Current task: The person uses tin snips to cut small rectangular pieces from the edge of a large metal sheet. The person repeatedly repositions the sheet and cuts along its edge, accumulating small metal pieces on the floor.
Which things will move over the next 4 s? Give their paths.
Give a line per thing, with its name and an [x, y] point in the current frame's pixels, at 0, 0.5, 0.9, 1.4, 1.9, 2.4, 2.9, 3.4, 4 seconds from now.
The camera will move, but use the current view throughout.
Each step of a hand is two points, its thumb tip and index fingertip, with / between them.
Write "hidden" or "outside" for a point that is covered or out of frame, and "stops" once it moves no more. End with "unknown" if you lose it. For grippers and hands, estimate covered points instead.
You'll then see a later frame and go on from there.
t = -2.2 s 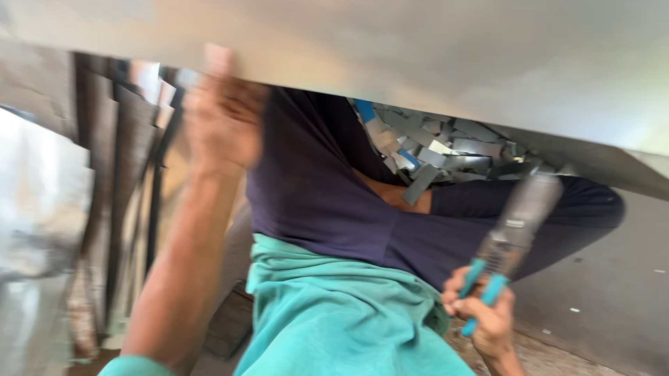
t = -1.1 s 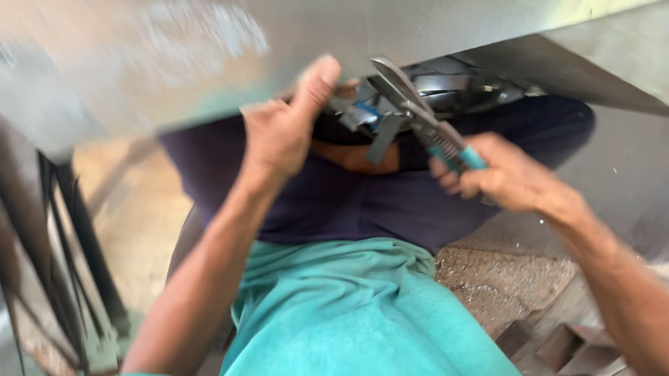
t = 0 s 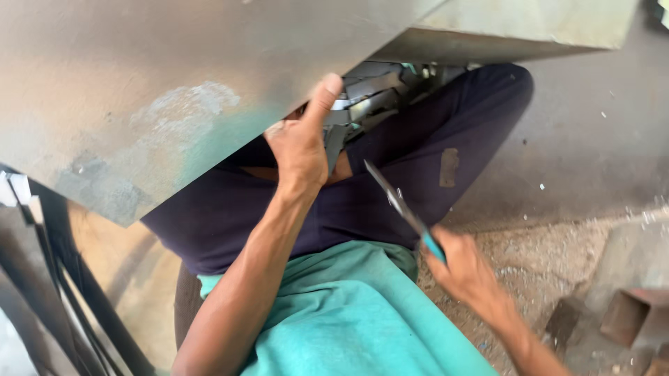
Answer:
large metal sheet: [167, 78] [168, 46] outside [323, 33] [287, 70] [289, 79] [299, 78] [290, 88] [304, 94]
teal-handled tin snips: [406, 212] [431, 262] stops
small dark metal template: [448, 167] [448, 167] [448, 167] [448, 167] [462, 204] [477, 178] [501, 138] [465, 84] hidden
left hand: [336, 86]/[325, 80] [350, 176]/[332, 135] [143, 219]/[147, 207] [206, 221]/[197, 200] [356, 175]/[344, 156] [371, 145]/[375, 155] [369, 149]/[375, 155] [363, 148]/[371, 142] [376, 135]/[361, 118]
right hand: [430, 244]/[433, 244] [438, 194]/[435, 179] [393, 129]/[381, 130] [395, 238]/[398, 250] [458, 203]/[466, 191] [433, 185]/[427, 181] [485, 161]/[475, 145] [480, 98]/[475, 95] [436, 254]/[433, 233]

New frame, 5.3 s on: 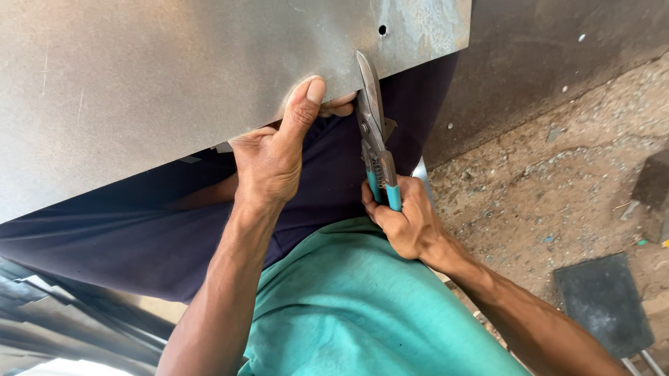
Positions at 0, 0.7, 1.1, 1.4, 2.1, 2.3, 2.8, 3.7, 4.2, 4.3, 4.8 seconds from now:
large metal sheet: [188, 73] [38, 245] [66, 228] [77, 231] [69, 222] [86, 201] [46, 194] outside outside outside [0, 157]
teal-handled tin snips: [375, 136] [277, 257] [190, 327] [180, 328] [134, 347] [73, 367] [126, 293] outside outside outside [172, 221]
small rectangular metal strip: hidden hidden hidden hidden [164, 298] [165, 272] [102, 293] hidden hidden hidden hidden
left hand: [313, 96]/[321, 84] [51, 306]/[61, 309] [144, 294]/[158, 291] [147, 296]/[160, 293] [157, 301]/[175, 300] [173, 286]/[188, 284] [123, 290]/[107, 283] [52, 362]/[58, 337] outside/[21, 375] outside [149, 181]/[170, 180]
right hand: [379, 208]/[367, 201] [385, 246]/[358, 226] [321, 295]/[294, 261] [321, 296]/[293, 258] [292, 272]/[291, 265] [271, 276]/[267, 265] [289, 233]/[292, 228] [281, 253]/[244, 241] [232, 234]/[223, 229] [235, 225]/[230, 223] [334, 229]/[312, 209]

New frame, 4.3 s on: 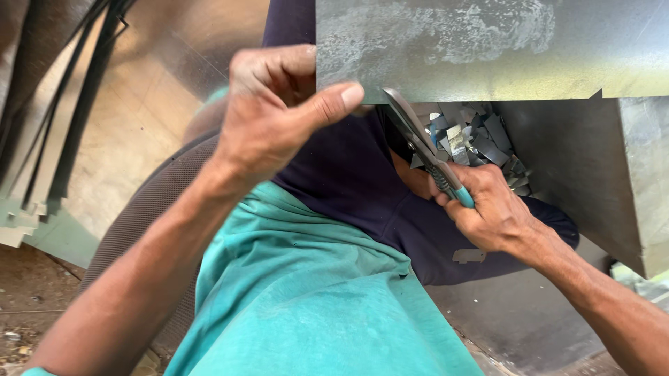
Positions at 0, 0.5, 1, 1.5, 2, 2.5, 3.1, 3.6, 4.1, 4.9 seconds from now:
large metal sheet: [486, 47] [495, 27] [547, 96] [540, 93] [454, 63] [484, 83] outside outside outside [656, 151]
teal-handled tin snips: [429, 151] [430, 215] [404, 219] [421, 220] [405, 223] [416, 196] [342, 265] stops
left hand: [352, 68]/[349, 75] [485, 137]/[473, 145] [539, 187]/[531, 185] [527, 187]/[520, 187] [438, 160]/[427, 160] [457, 145]/[449, 143] [446, 195]/[453, 172] outside [644, 71]/outside [564, 40]/[536, 55]
right hand: [448, 201]/[436, 192] [453, 268]/[434, 238] [436, 255]/[446, 216] [454, 238]/[450, 220] [441, 262]/[432, 253] [442, 247]/[432, 237] [435, 264]/[436, 248] [425, 229]/[420, 214] [478, 213]/[462, 175] [478, 266]/[466, 258]

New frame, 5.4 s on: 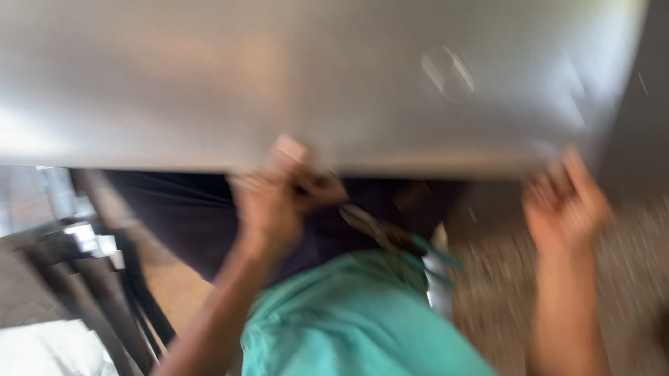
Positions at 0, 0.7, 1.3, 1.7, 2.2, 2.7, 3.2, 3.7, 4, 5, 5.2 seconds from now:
large metal sheet: [324, 84] [394, 86] [415, 97] [407, 103] [408, 105] [416, 109] [390, 110] [355, 140] [324, 156] [297, 161] [305, 132]
teal-handled tin snips: [395, 238] [395, 238] [395, 238] [395, 238] [395, 238] [395, 238] [443, 241] [444, 223] [497, 246] [452, 182] [465, 178]
small dark metal template: [411, 195] [563, 169] [466, 164] [553, 165] [539, 152] hidden hidden hidden [446, 172] stops
left hand: [300, 150]/[306, 158] [453, 134]/[519, 113] [458, 142]/[508, 119] [449, 138]/[495, 121] [455, 140]/[500, 117] [470, 135]/[529, 99] [469, 193]/[475, 166] [334, 180]/[328, 169] [272, 228]/[269, 209] [314, 207]/[318, 200] [324, 176]/[334, 179]
right hand: [571, 166]/[569, 190] [554, 188]/[558, 182] [501, 150]/[506, 138] [556, 179]/[551, 165] [540, 163]/[547, 158] [502, 158]/[505, 152] [453, 217]/[467, 189] [458, 262]/[455, 262] [462, 270]/[453, 267] [469, 221]/[465, 219] [476, 226]/[458, 212]

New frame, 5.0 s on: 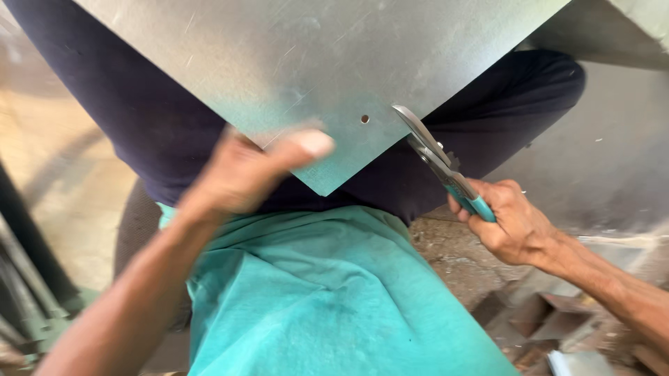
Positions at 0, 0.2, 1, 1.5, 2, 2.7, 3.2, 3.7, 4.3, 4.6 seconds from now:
large metal sheet: [314, 63] [345, 22] [416, 13] [382, 4] [378, 10] outside [503, 31] [402, 29] [419, 17] [418, 5]
teal-handled tin snips: [443, 165] [468, 160] [426, 157] [437, 141] [465, 127] [466, 155] [485, 152] [462, 271] [429, 133] [432, 130]
small rectangular metal strip: hidden hidden hidden hidden hidden hidden hidden [553, 123] [456, 73] [449, 73]
left hand: [328, 141]/[326, 132] [361, 103]/[364, 112] [477, 79]/[473, 72] [450, 103]/[440, 98] [445, 113]/[434, 117] [505, 103]/[498, 93] [568, 117]/[558, 107] [469, 104]/[457, 95] [384, 105]/[376, 64] [373, 112]/[362, 58]
right hand: [468, 216]/[461, 211] [475, 223]/[455, 201] [402, 214]/[393, 179] [404, 186]/[396, 172] [412, 171]/[407, 159] [430, 207]/[423, 166] [451, 197]/[447, 175] [436, 256]/[431, 250] [458, 195]/[427, 157] [457, 178]/[452, 173]

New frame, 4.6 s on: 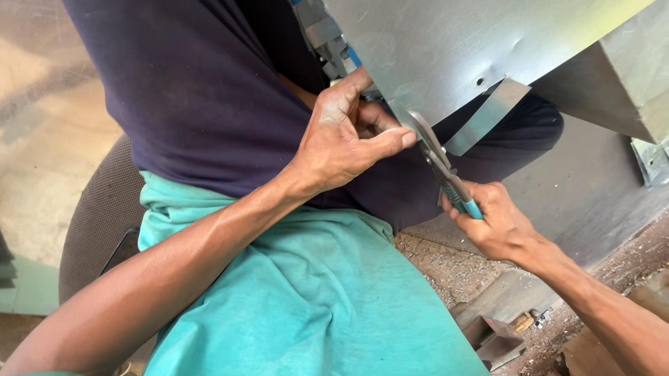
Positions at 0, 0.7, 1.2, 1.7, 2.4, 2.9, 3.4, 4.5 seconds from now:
large metal sheet: [465, 47] [463, 58] [344, 37] [364, 21] [491, 7] [485, 20] [472, 16] [449, 15]
teal-handled tin snips: [442, 167] [434, 209] [398, 221] [401, 218] [464, 174] [469, 175] [449, 197] [457, 157]
small rectangular metal strip: [487, 117] [498, 132] [454, 117] hidden hidden hidden hidden hidden
left hand: [404, 138]/[402, 83] [385, 131]/[392, 106] [436, 143]/[429, 130] [437, 125]/[405, 123] [511, 107]/[504, 105] [494, 105]/[488, 100] [452, 48]/[450, 51] [465, 64]/[452, 65]
right hand: [457, 218]/[451, 211] [442, 252]/[437, 250] [379, 262]/[384, 262] [389, 249]/[395, 243] [427, 225]/[416, 198] [438, 217]/[427, 211] [444, 246]/[426, 225] [463, 213]/[453, 199]

